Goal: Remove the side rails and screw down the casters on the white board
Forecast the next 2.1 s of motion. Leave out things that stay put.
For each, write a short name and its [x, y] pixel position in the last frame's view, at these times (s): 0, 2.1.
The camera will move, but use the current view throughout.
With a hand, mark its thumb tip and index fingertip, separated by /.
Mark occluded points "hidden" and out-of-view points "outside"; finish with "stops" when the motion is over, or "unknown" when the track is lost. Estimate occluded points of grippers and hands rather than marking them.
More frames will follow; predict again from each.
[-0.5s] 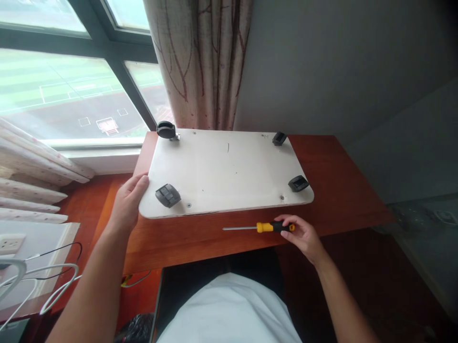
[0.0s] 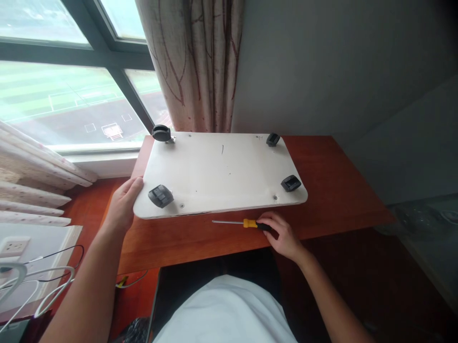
left hand: [146, 181]/[151, 178] [149, 181]/[142, 163]
right hand: [268, 231]/[258, 223] [300, 185]/[303, 171]

